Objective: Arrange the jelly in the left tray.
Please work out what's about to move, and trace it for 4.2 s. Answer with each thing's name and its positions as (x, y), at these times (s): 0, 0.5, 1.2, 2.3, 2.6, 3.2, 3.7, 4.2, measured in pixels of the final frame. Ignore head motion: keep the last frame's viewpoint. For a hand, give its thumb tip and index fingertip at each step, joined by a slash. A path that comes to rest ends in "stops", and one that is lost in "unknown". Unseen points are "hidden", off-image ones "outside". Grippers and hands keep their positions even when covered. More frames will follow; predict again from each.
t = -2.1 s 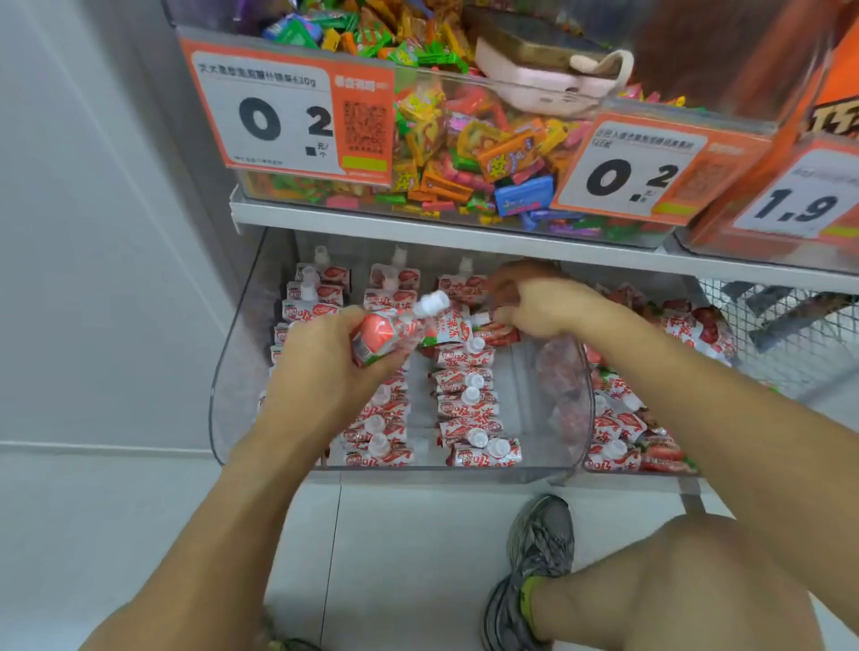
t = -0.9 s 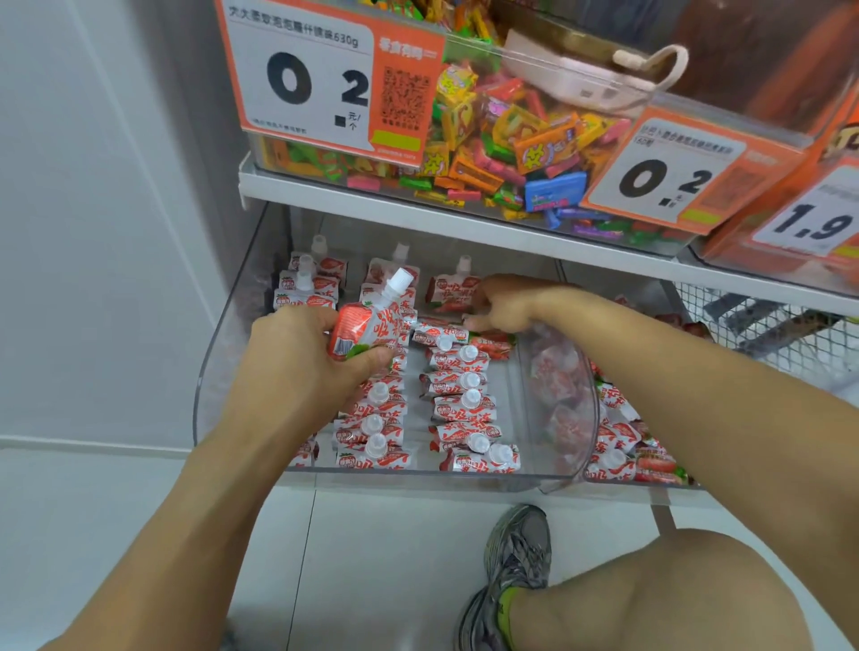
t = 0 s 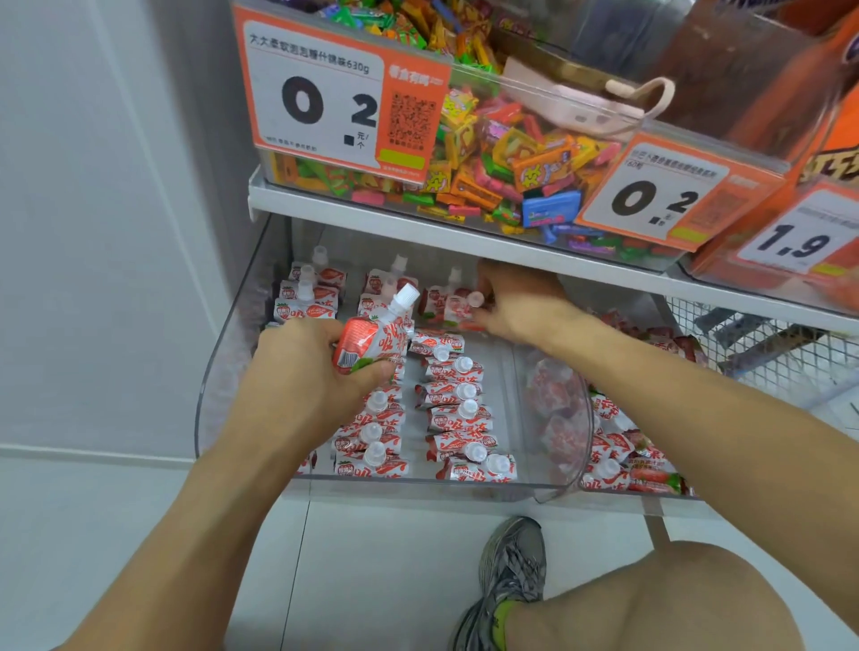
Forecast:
red and white jelly pouch: (373, 336) (371, 336) (376, 335) (445, 321) (488, 260) (462, 281) (465, 281) (445, 292)
red and white jelly pouch: (460, 310) (446, 315) (456, 329) (455, 332) (455, 333) (476, 334) hidden hidden
left hand: (402, 359)/(371, 357) (397, 359)/(373, 352) (401, 358)/(374, 347) (455, 345)/(441, 309) (482, 349)/(440, 320) (491, 342)/(448, 314) (517, 343)/(447, 301) (488, 317)/(460, 311)
right hand: (477, 300)/(480, 287) (427, 349)/(446, 303) (440, 342)/(462, 316) (449, 353)/(443, 310) (481, 277)/(492, 259) (477, 281)/(474, 264) (461, 303)/(463, 300) (453, 291)/(457, 319)

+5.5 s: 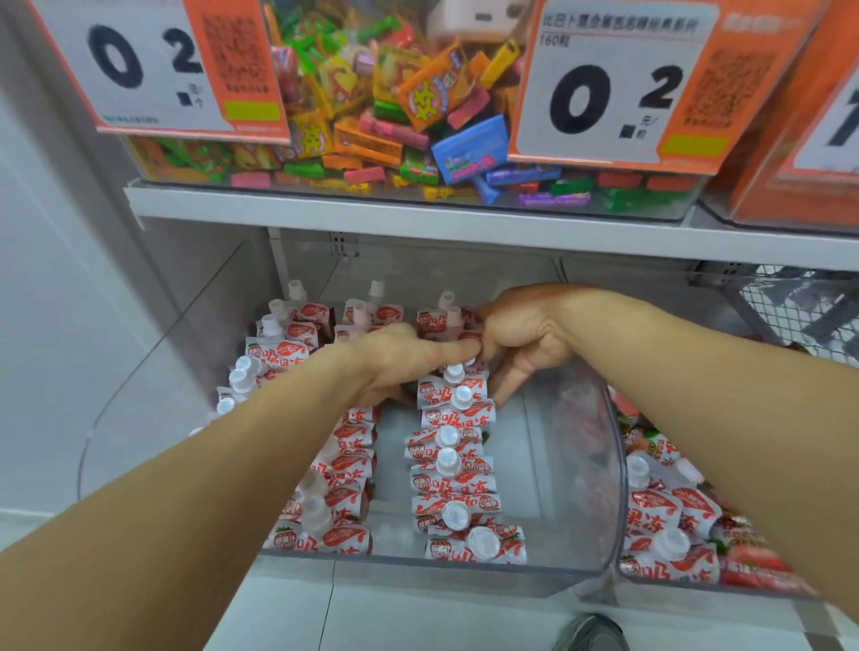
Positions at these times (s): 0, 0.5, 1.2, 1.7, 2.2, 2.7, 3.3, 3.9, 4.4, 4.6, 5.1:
red and white jelly pouch: (440, 319) (440, 319) (440, 319) (440, 319) (440, 319) (440, 319) (469, 317) (488, 317) (509, 315) stops
row of red and white jelly pouches: (454, 432) (451, 430) (448, 439) (473, 424) (476, 422) (507, 429) (494, 425) (492, 428) (499, 429) (519, 428) (533, 425)
left hand: (476, 349)/(463, 350) (463, 372)/(458, 333) (475, 372)/(437, 331) (513, 457)/(482, 403) (517, 502)/(502, 479) (563, 460)/(509, 388) (517, 333)/(470, 319) (499, 336)/(487, 340) (503, 325)/(495, 330) (543, 434)/(483, 463) (543, 442)/(478, 392)
right hand: (483, 372)/(458, 366) (461, 400)/(439, 373) (435, 422)/(429, 389) (422, 522)/(457, 466) (440, 530)/(496, 414) (583, 452)/(603, 369) (596, 446)/(607, 374) (596, 446)/(607, 370) (621, 458)/(597, 361) (617, 455)/(597, 369) (646, 454)/(639, 387)

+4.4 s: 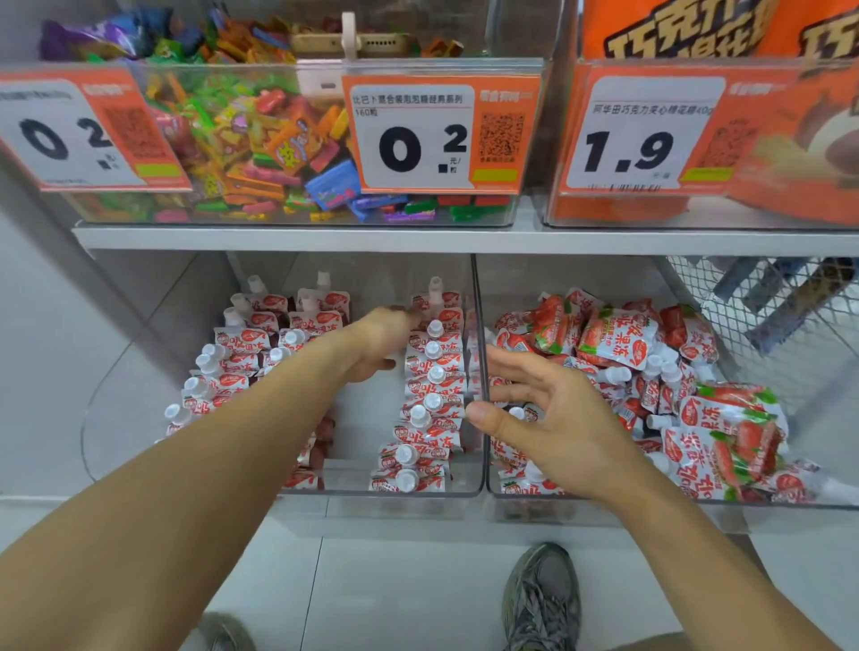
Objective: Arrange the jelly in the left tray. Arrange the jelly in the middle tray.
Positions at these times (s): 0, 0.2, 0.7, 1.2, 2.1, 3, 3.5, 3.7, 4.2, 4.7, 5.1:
row of red and white jelly pouches: (431, 396) (432, 395) (458, 406) stops
strawberry jelly pouch: hidden hidden hidden hidden (575, 388) (552, 424) (547, 423) (556, 425) (543, 429) stops
strawberry jelly pouch: hidden hidden hidden hidden (517, 380) (517, 380) (518, 374) (544, 342) (558, 399) (551, 400) (544, 403)
strawberry jelly pouch: hidden hidden hidden hidden hidden hidden hidden hidden (596, 420) (582, 416) (650, 324)
left hand: (426, 308)/(426, 311) (440, 397)/(407, 424) (438, 403)/(398, 367) (570, 492)/(578, 394) (554, 465)/(559, 455) (552, 448)/(548, 445) (565, 455)/(554, 433) (562, 436)/(548, 417) (551, 446)/(543, 403) (555, 443)/(541, 402) (548, 440)/(543, 401)
right hand: (471, 411)/(479, 336) (471, 409)/(481, 343) (499, 406)/(506, 355) (591, 485)/(574, 393) (610, 364)/(611, 374) (592, 337)/(581, 322) (512, 377)/(515, 361) (564, 336)/(573, 317) (590, 400)/(576, 362) (586, 419)/(606, 415) (635, 288)/(655, 297)

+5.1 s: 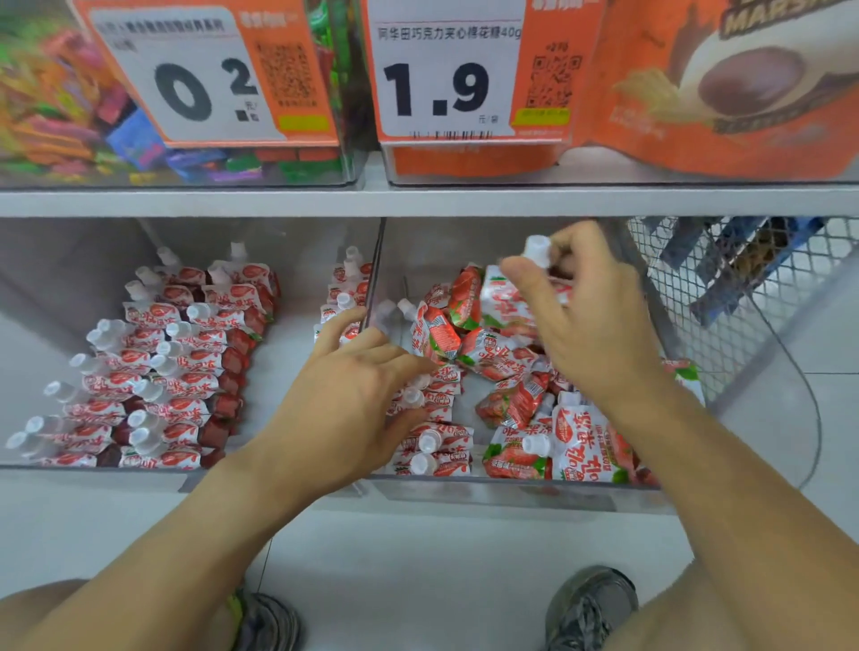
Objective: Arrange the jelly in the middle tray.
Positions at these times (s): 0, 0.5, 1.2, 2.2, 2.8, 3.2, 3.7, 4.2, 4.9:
strawberry jelly pouch: (521, 295) (437, 358) (275, 342) (277, 343) (347, 331) (398, 337) (412, 326) (394, 324) (361, 307)
strawberry jelly pouch: (435, 332) (430, 332) (425, 332) (469, 326) (569, 329) hidden hidden hidden hidden
strawberry jelly pouch: (497, 356) (497, 356) (497, 356) (497, 356) (497, 356) (485, 350) (521, 360) (487, 370) (487, 370)
left hand: (432, 419)/(433, 378) (448, 381)/(436, 317) (274, 341)/(275, 304) (273, 339)/(278, 305) (339, 326)/(334, 300) (382, 330)/(378, 304) (395, 322)/(390, 297) (381, 321)/(371, 295) (352, 300)/(342, 274)
right hand: (505, 255)/(541, 265) (442, 369)/(438, 343) (422, 337)/(434, 323) (462, 379)/(443, 302) (556, 355)/(575, 314) (483, 347)/(505, 355) (523, 302)/(528, 295) (465, 363)/(438, 303) (527, 332)/(525, 325)

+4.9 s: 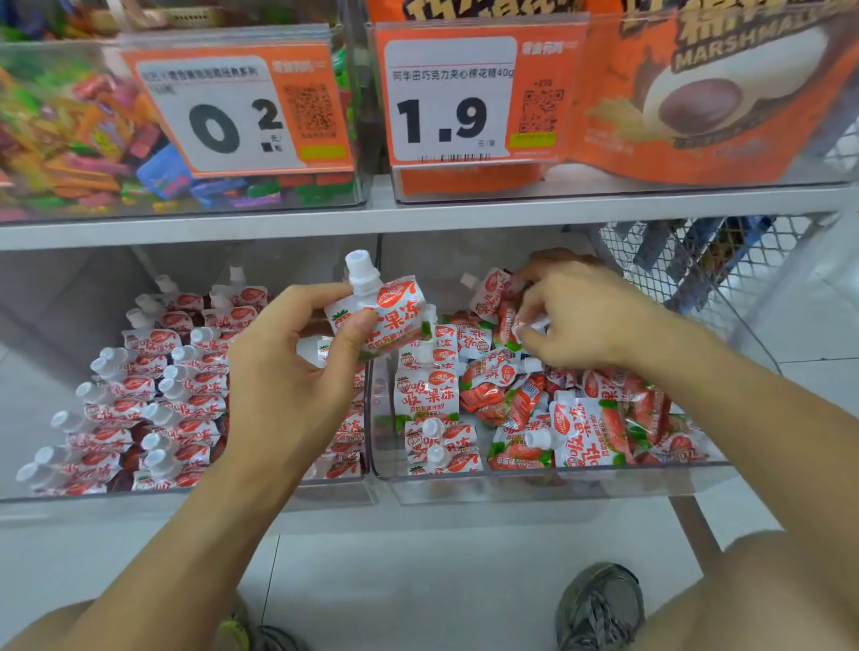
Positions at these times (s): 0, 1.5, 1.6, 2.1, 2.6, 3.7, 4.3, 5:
strawberry jelly pouch: (378, 314) (347, 307) (346, 306) (328, 308) (300, 319) (332, 325) (330, 326) (321, 330)
strawberry jelly pouch: (493, 293) (477, 302) (478, 285) (431, 293) (454, 318) (453, 326) (465, 346) (446, 298)
left hand: (369, 309)/(356, 286) (336, 300)/(323, 277) (333, 301)/(321, 277) (316, 305)/(304, 279) (294, 314)/(277, 288) (323, 323)/(316, 295) (321, 324)/(313, 298) (313, 326)/(306, 298)
right hand: (523, 333)/(520, 328) (480, 306)/(492, 299) (465, 290)/(484, 281) (420, 277)/(438, 279) (434, 305)/(434, 316) (435, 344)/(415, 310) (446, 330)/(446, 327) (416, 295)/(425, 292)

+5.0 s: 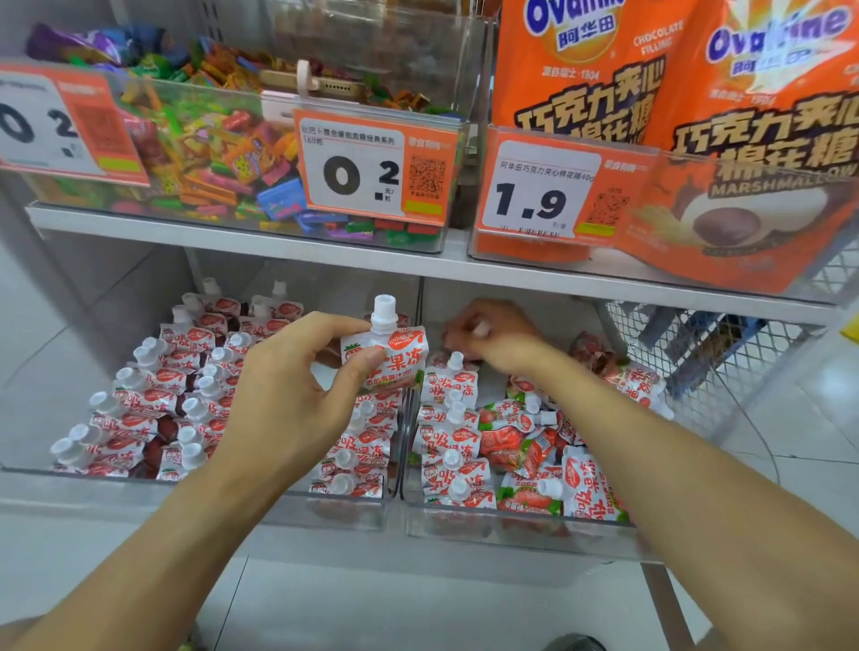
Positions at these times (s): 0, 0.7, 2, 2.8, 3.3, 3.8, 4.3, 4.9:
strawberry jelly pouch: (387, 354) (378, 356) (398, 348) (461, 335) (459, 345) (448, 345) stops
strawberry jelly pouch: (470, 342) (445, 355) (474, 370) hidden hidden hidden hidden hidden
left hand: (384, 350)/(376, 324) (376, 353)/(369, 327) (391, 348)/(384, 325) (451, 328)/(458, 313) (426, 361)/(426, 318) (427, 366)/(424, 333) (426, 368)/(421, 332) (427, 390)/(437, 342)
right hand: (446, 336)/(454, 334) (444, 329)/(452, 335) (471, 387)/(466, 362) (461, 396)/(446, 356) (470, 355)/(464, 346) (480, 353)/(456, 335) (478, 372)/(461, 366) (457, 474)/(468, 451)

